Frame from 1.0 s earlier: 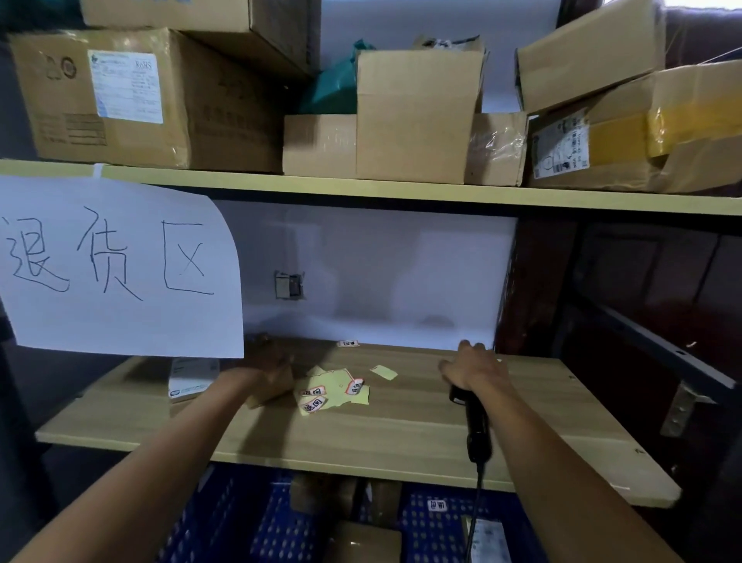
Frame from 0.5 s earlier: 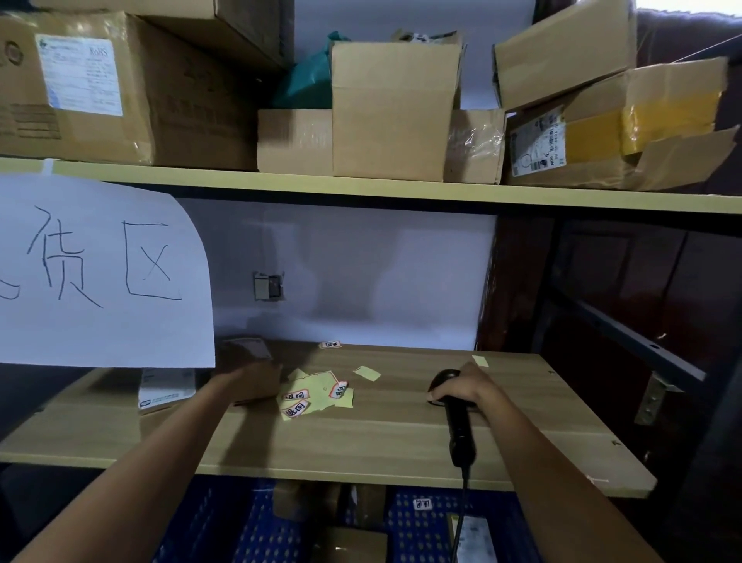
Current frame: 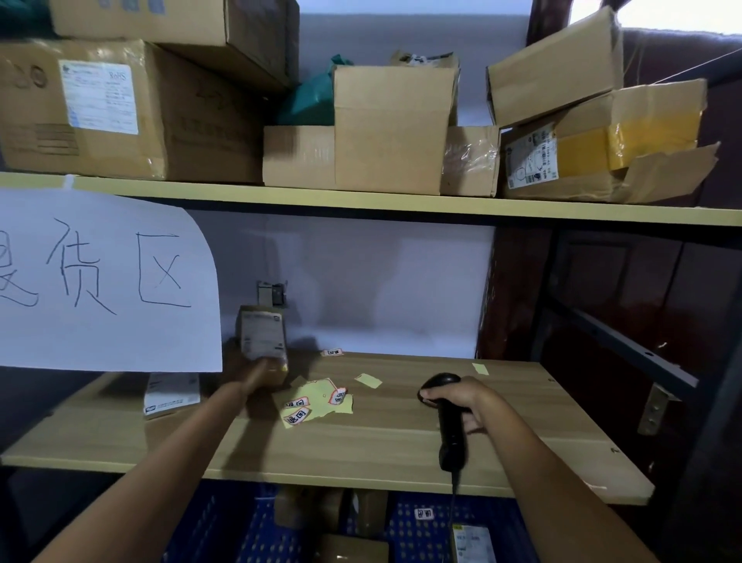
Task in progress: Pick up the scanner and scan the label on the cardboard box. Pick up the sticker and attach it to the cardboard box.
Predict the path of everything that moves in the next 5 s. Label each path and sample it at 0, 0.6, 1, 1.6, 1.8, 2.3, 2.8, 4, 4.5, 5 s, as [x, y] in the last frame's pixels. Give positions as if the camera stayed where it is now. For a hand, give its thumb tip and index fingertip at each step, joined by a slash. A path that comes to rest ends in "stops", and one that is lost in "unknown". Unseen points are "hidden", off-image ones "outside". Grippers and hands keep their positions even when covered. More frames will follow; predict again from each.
small cardboard box with white label: [263, 342] [317, 330] [315, 344] [301, 354] [302, 355] [305, 347] [298, 348] [284, 348] [275, 348] [292, 349]
black handheld barcode scanner: [449, 418] [391, 343] [383, 357] [363, 353] [360, 353] [418, 370] [461, 408] stops
red-bordered white sticker: [297, 404] [297, 404] [297, 404] [297, 404] [297, 404] [297, 404] [297, 404] [297, 404] [306, 391] [316, 378]
yellow sticker backing sheet: [313, 402] [313, 402] [313, 402] [313, 402] [313, 402] [313, 402] [313, 402] [313, 402] [291, 399] [311, 409]
left hand: [283, 362]/[261, 351] [331, 376]/[298, 332] [298, 330]/[290, 323] [286, 311]/[287, 322] [290, 308]/[289, 323] [279, 311]/[279, 322] [263, 322]/[267, 333] [247, 336]/[262, 346] [236, 338]/[245, 346] [257, 338]/[266, 347]
right hand: [417, 398]/[443, 393] [361, 322]/[368, 318] [348, 353]/[364, 323] [338, 366]/[343, 318] [337, 367]/[339, 315] [389, 367]/[401, 348] [431, 393]/[456, 389] [375, 377]/[371, 376] [291, 412]/[295, 412] [322, 372]/[316, 379]

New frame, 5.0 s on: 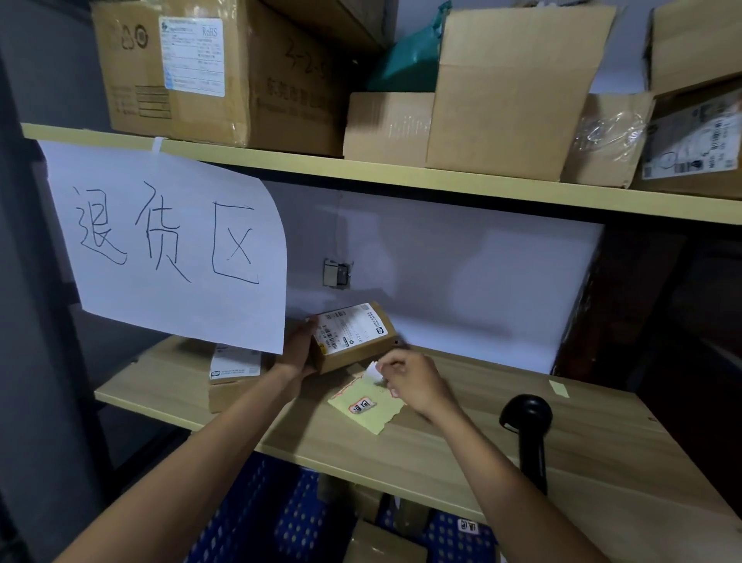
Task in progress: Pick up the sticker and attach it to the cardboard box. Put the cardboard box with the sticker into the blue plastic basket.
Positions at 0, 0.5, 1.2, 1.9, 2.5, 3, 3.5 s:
small cardboard box with white label: [352, 335] [365, 322] [394, 338] [408, 362] [404, 363] [388, 395] [290, 471]
red-bordered white sticker: [374, 371] [388, 349] [390, 350] [419, 357] [412, 383] [393, 408] [302, 469]
yellow sticker backing sheet: [366, 404] [383, 416] stops
left hand: [319, 319]/[327, 329] [347, 324]/[357, 325] [381, 332]/[378, 325] [411, 356]/[406, 344] [416, 364]/[405, 330] [400, 387]/[390, 346] [302, 443]/[297, 414]
right hand: [382, 366]/[374, 372] [397, 346]/[393, 344] [397, 346]/[395, 343] [421, 353]/[421, 347] [409, 378]/[428, 334] [407, 395]/[410, 384] [323, 448]/[326, 449]

